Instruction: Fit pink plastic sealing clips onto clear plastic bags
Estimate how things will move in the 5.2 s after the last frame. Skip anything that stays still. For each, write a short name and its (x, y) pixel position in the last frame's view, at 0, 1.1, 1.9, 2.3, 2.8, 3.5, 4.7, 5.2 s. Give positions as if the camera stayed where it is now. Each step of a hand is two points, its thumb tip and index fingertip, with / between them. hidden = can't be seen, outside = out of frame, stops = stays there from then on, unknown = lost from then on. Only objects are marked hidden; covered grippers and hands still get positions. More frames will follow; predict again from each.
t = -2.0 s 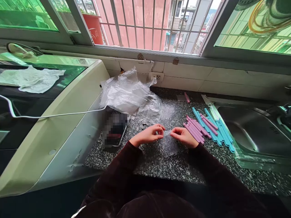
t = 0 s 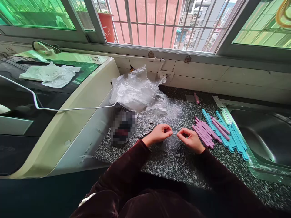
folded clear plastic bag: (174, 140) (174, 139) (172, 132) (170, 133) (171, 132) (171, 132) (172, 134) (169, 136)
pink sealing clip: (222, 127) (222, 127) (223, 126) (220, 127) (195, 116) (173, 126) (175, 128) (172, 129)
left hand: (172, 133)/(172, 134) (173, 133)/(170, 133) (170, 128)/(167, 130) (170, 128)/(169, 130) (170, 128)/(170, 130) (172, 127)/(169, 130) (171, 129)/(172, 131) (169, 121)/(168, 131)
right hand: (176, 134)/(178, 137) (177, 133)/(178, 135) (226, 129)/(227, 127) (223, 129)/(224, 129) (201, 122)/(201, 122) (179, 130)/(178, 130) (179, 132)/(178, 130) (178, 133)/(176, 131)

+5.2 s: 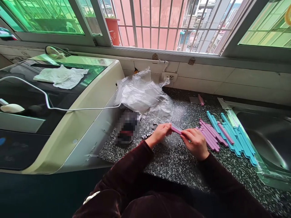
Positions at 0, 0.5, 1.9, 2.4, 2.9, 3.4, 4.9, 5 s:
folded clear plastic bag: (173, 138) (173, 139) (174, 139) (174, 139) (173, 138) (172, 136) (170, 133) (170, 133)
pink sealing clip: (176, 130) (177, 129) (177, 129) (177, 129) (179, 129) (181, 129) (193, 126) (192, 126)
left hand: (173, 122)/(172, 132) (172, 122)/(172, 132) (171, 122)/(172, 132) (171, 121)/(172, 131) (172, 121)/(172, 131) (170, 120)/(171, 129) (164, 116)/(167, 123) (164, 116)/(167, 123)
right hand: (182, 135)/(180, 133) (184, 134)/(181, 132) (185, 134)/(182, 131) (185, 134)/(183, 130) (188, 133)/(187, 130) (192, 132)/(192, 129) (202, 128)/(201, 125) (202, 128)/(201, 125)

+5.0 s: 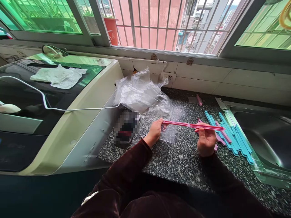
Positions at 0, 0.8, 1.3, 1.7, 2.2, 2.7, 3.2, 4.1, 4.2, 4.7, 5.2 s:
folded clear plastic bag: (169, 133) (168, 133) (168, 132) (174, 134) (175, 136) (174, 133) (172, 132) (175, 134) (175, 134) (175, 134) (175, 137)
pink sealing clip: (191, 125) (191, 128) (192, 129) (199, 127) (192, 130) (188, 131) (187, 130) (181, 129) (181, 130) (178, 129) (176, 129)
left hand: (163, 116)/(166, 123) (164, 117)/(167, 125) (166, 117)/(167, 124) (174, 128)/(173, 128) (176, 129)/(174, 130) (174, 124)/(172, 128) (171, 123)/(168, 126) (173, 126)/(171, 130) (174, 126)/(172, 131) (175, 127)/(172, 132) (177, 128)/(172, 134)
right hand: (200, 128)/(199, 125) (188, 130)/(189, 128) (189, 131)/(189, 129) (195, 128)/(196, 126) (189, 131)/(190, 130) (186, 133)/(187, 131) (187, 133)/(189, 129) (189, 133)/(189, 132) (189, 133)/(189, 131) (186, 133)/(187, 131) (184, 134)/(183, 131)

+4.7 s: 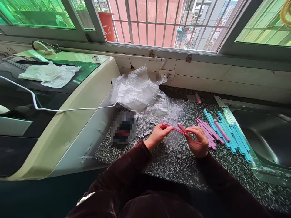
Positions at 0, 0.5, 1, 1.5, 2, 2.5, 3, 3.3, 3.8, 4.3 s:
folded clear plastic bag: (174, 134) (173, 136) (173, 136) (173, 136) (172, 136) (170, 138) stops
right hand: (185, 133)/(185, 130) (182, 133)/(182, 131) (181, 133)/(180, 131) (181, 133)/(179, 131) (180, 134)/(177, 131) (179, 135)/(178, 130) (177, 136)/(178, 138) stops

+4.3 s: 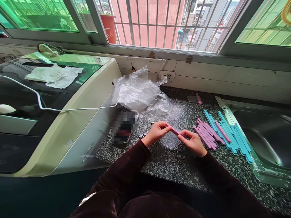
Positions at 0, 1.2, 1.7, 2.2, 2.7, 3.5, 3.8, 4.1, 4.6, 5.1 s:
folded clear plastic bag: (170, 139) (171, 138) (170, 134) (170, 131) (172, 134) (188, 122) (191, 111) (190, 105) (190, 98) (189, 96)
pink sealing clip: (174, 131) (174, 130) (172, 125) (171, 123) (173, 127) (194, 115) (196, 109) (196, 102) (195, 97) (194, 94)
left hand: (174, 127)/(170, 131) (176, 131)/(172, 132) (172, 126)/(168, 127) (170, 123)/(169, 124) (173, 127)/(171, 127) (185, 119)/(183, 116) (189, 114)/(186, 107) (189, 109)/(186, 103) (188, 101)/(186, 100) (185, 101)/(185, 98)
right hand: (178, 135)/(179, 137) (177, 135)/(178, 136) (175, 137)/(176, 139) (181, 131)/(183, 127) (181, 132)/(181, 130) (198, 123)/(201, 124) (198, 115)/(201, 115) (196, 107)/(199, 107) (193, 102)/(195, 103) (193, 99)/(194, 101)

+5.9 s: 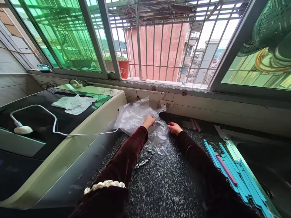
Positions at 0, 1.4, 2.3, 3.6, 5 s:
clear plastic bag: (157, 133) (176, 170) (171, 184) (170, 187) (167, 177)
left hand: (155, 120)/(156, 120) (164, 188)/(165, 187) (152, 206)/(158, 201) (153, 188)/(153, 187) (153, 187)/(152, 183)
right hand: (166, 124)/(167, 124) (197, 194)/(197, 195) (195, 215)/(191, 214) (186, 194)/(188, 203) (184, 195)/(183, 196)

